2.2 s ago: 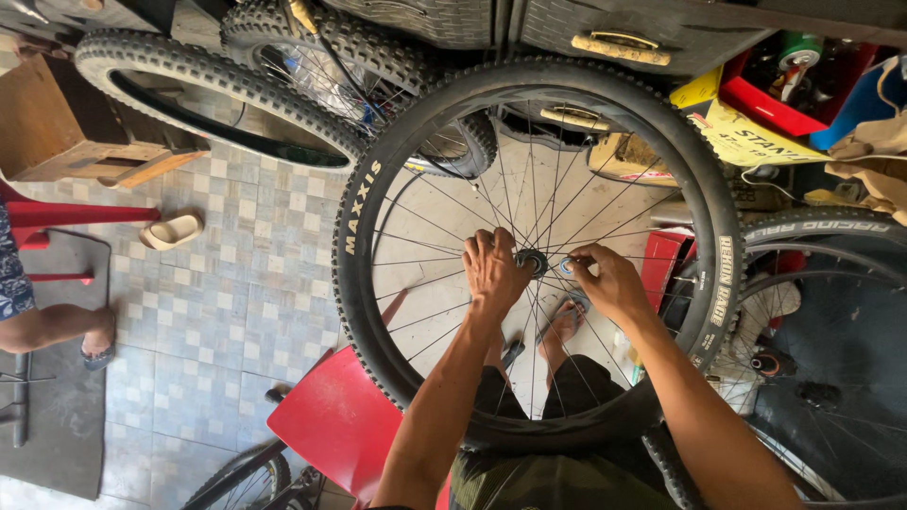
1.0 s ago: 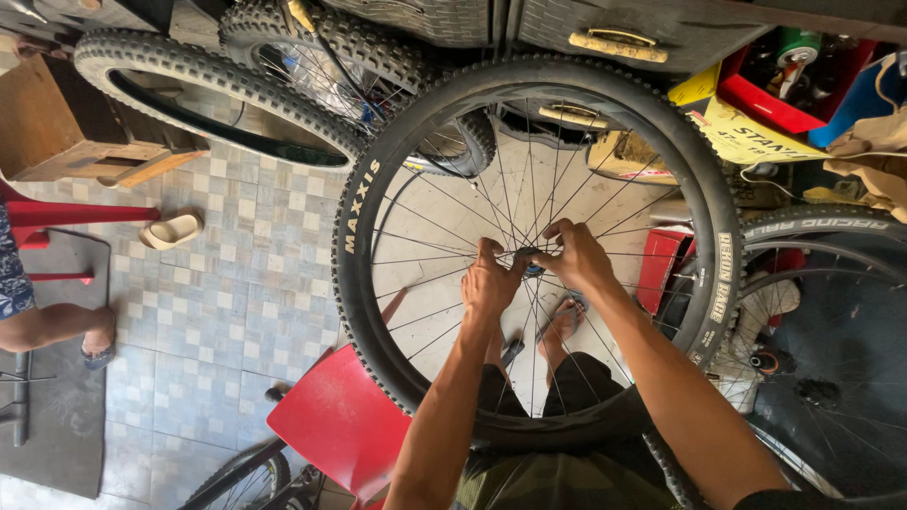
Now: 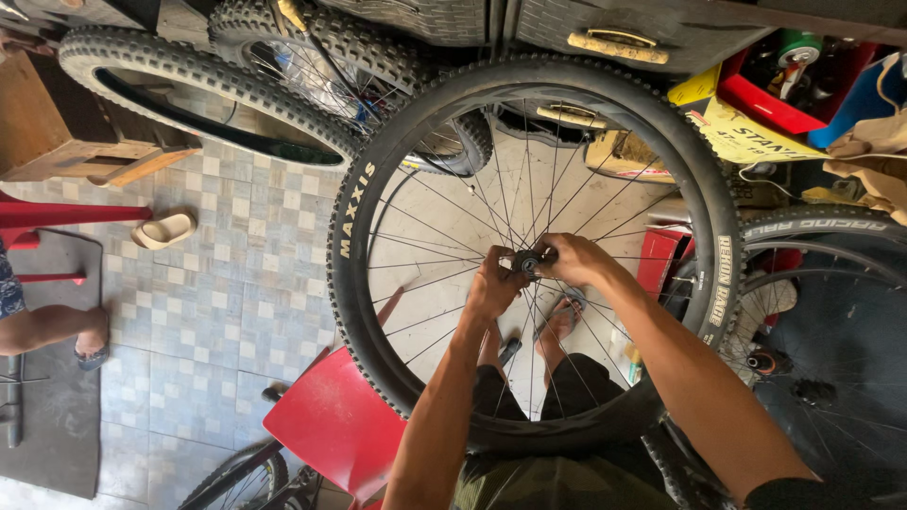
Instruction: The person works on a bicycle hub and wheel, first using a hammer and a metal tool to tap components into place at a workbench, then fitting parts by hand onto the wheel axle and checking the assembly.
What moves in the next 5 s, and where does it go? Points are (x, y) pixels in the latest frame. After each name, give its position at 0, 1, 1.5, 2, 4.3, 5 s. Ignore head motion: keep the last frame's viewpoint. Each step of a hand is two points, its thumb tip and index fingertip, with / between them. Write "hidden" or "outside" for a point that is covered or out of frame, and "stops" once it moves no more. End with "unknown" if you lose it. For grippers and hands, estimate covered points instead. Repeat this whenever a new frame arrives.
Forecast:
ball-peen hammer with black handle: hidden hidden hidden outside hidden (705, 284)
left hand: (524, 274)/(513, 256) (517, 267)/(510, 249) (476, 237)/(466, 223) (364, 158)/(360, 148) outside (503, 200)/(497, 182)
right hand: (535, 271)/(540, 255) (569, 257)/(577, 246) (548, 134)/(537, 107) outside unknown

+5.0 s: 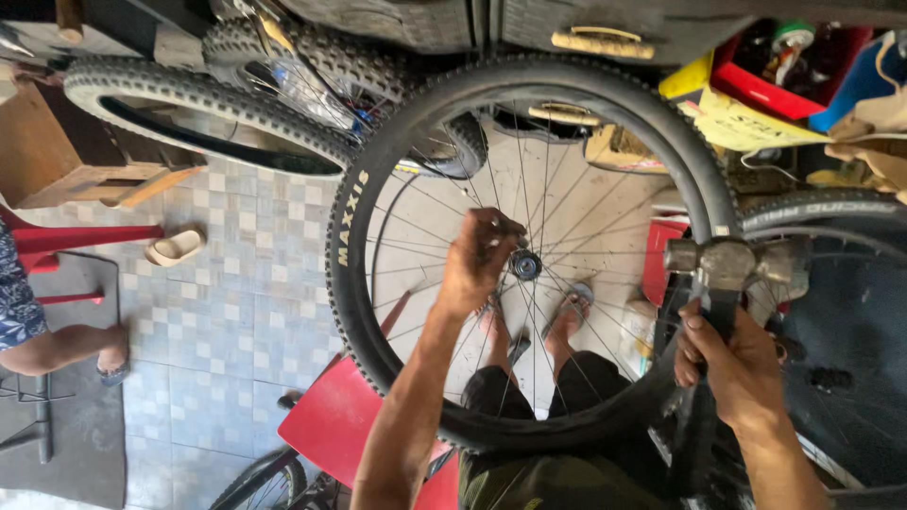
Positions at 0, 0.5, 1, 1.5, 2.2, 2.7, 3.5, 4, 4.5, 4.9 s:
ball-peen hammer with black handle: (717, 312) (722, 342) (689, 322) (559, 287) (567, 286) (580, 277) (582, 276) (615, 275) (598, 278) (613, 324)
cylindrical metal drift tool: (499, 235) (519, 268) (528, 266) stops
left hand: (508, 233)/(501, 216) (525, 267)/(525, 252) (523, 274)/(531, 256) (522, 271)/(524, 254) (522, 272)/(528, 255) (521, 274)/(528, 258) (517, 273)/(522, 259) (520, 269)/(524, 255) (522, 274)/(531, 259) (524, 275)/(531, 259)
right hand: (692, 321)/(684, 316) (690, 348)/(687, 345) (663, 338)/(661, 328) (573, 316)/(583, 279) (579, 317)/(589, 283) (585, 311)/(598, 275) (585, 312)/(596, 269) (609, 310)/(628, 272) (598, 312)/(616, 275) (594, 342)/(608, 320)

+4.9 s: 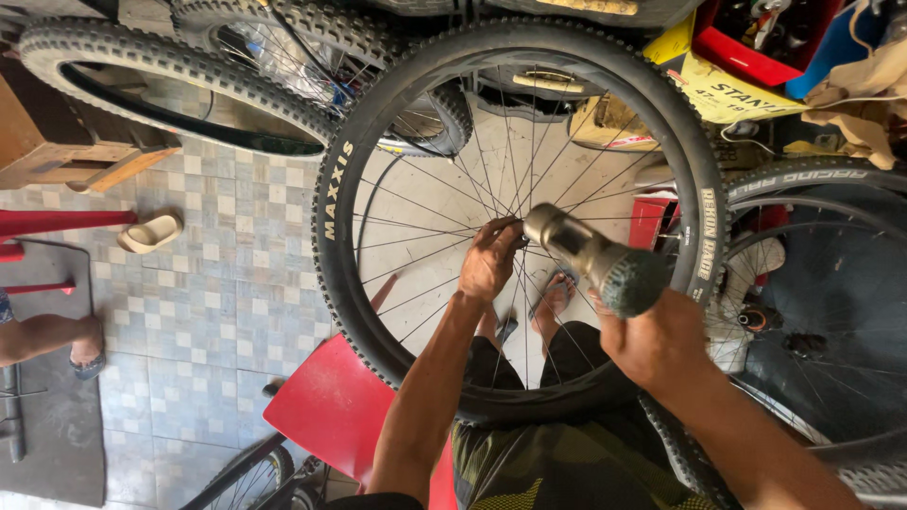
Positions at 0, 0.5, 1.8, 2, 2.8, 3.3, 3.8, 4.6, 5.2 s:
ball-peen hammer with black handle: (607, 272) (637, 218) (625, 230) (593, 241) (582, 268) (615, 235) (650, 251) (641, 266) (638, 268)
cylindrical metal drift tool: (517, 231) (484, 218) (518, 235) (518, 235) (515, 233) (513, 232) (448, 234) (483, 270) (479, 267)
left hand: (516, 242)/(524, 226) (490, 230)/(493, 216) (515, 239)/(519, 227) (514, 239)/(516, 227) (511, 241)/(519, 225) (498, 229)/(505, 220) (450, 240)/(450, 233) (487, 257)/(491, 259) (474, 260)/(475, 267)
right hand: (589, 290)/(602, 266) (626, 247)/(641, 214) (613, 259)/(626, 224) (588, 266)/(598, 236) (572, 280)/(573, 256) (607, 266)/(620, 238) (640, 275)/(655, 246) (633, 287)/(646, 257) (629, 289)/(643, 266)

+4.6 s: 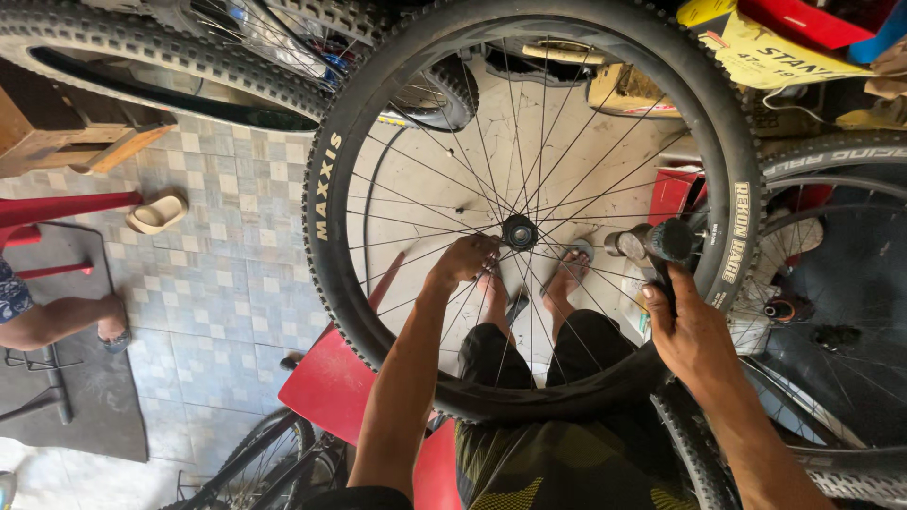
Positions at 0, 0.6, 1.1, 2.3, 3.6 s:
ball-peen hammer with black handle: (658, 266) (655, 266) (628, 273) (657, 293) (580, 241)
cylindrical metal drift tool: (489, 261) (485, 258) (566, 307) (602, 315) (564, 284)
left hand: (493, 247)/(498, 248) (479, 251)/(480, 258) (525, 303)/(530, 304) (532, 255)/(518, 243) (560, 301)/(558, 282)
right hand: (647, 290)/(664, 255) (644, 290)/(660, 262) (594, 309)/(610, 303) (629, 315)/(633, 323) (581, 273)/(596, 264)

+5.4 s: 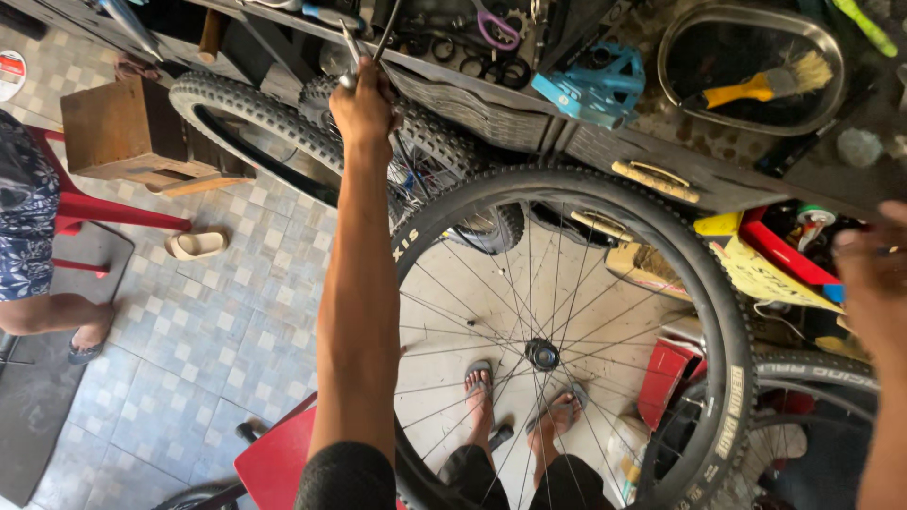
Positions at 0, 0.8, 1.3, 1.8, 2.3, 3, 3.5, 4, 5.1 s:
cylindrical metal drift tool: (347, 82) (500, 374) (505, 364) (500, 367) (498, 372) (496, 370) (509, 368) hidden hidden
thin metal pick tool: hidden (601, 336) (581, 354) (567, 364) (556, 366) (568, 369) (609, 370) (707, 378) (897, 143)
left hand: (364, 57)/(386, 83) (529, 372)/(518, 367) (523, 361)/(509, 361) (515, 363)/(501, 368) (512, 368)/(496, 374) (510, 369)/(501, 367) (529, 368)/(514, 363) (550, 376)/(541, 356) (555, 370)/(538, 357)
right hand: (834, 240)/(874, 222) (573, 346)/(570, 330) (561, 361)/(561, 348) (555, 367)/(554, 352) (566, 369)/(550, 357) (558, 376)/(557, 362) (595, 375)/(591, 362) (688, 380)/(695, 364) (842, 213)/(847, 183)

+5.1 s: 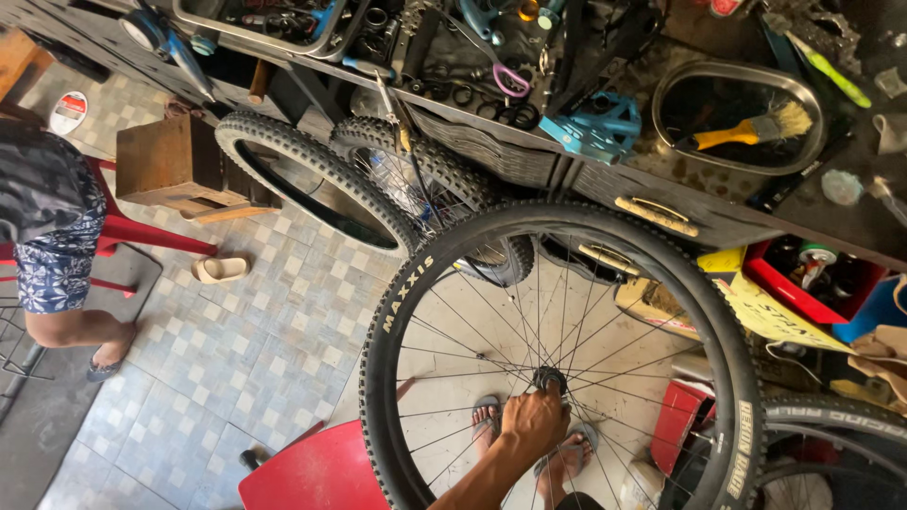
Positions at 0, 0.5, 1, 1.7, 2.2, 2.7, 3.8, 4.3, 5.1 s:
cylindrical metal drift tool: hidden hidden (432, 147) (431, 67) (412, 67) (487, 42) hidden hidden (539, 374)
left hand: (565, 410)/(549, 396) (557, 411)/(546, 393) (441, 148)/(433, 151) (439, 73)/(432, 60) (440, 67)/(434, 66) (487, 53)/(488, 35) unknown
right hand: (844, 264)/(846, 237) (807, 290)/(829, 267) (752, 374)/(780, 350) (666, 414)/(679, 390) (637, 409)/(649, 380) unknown

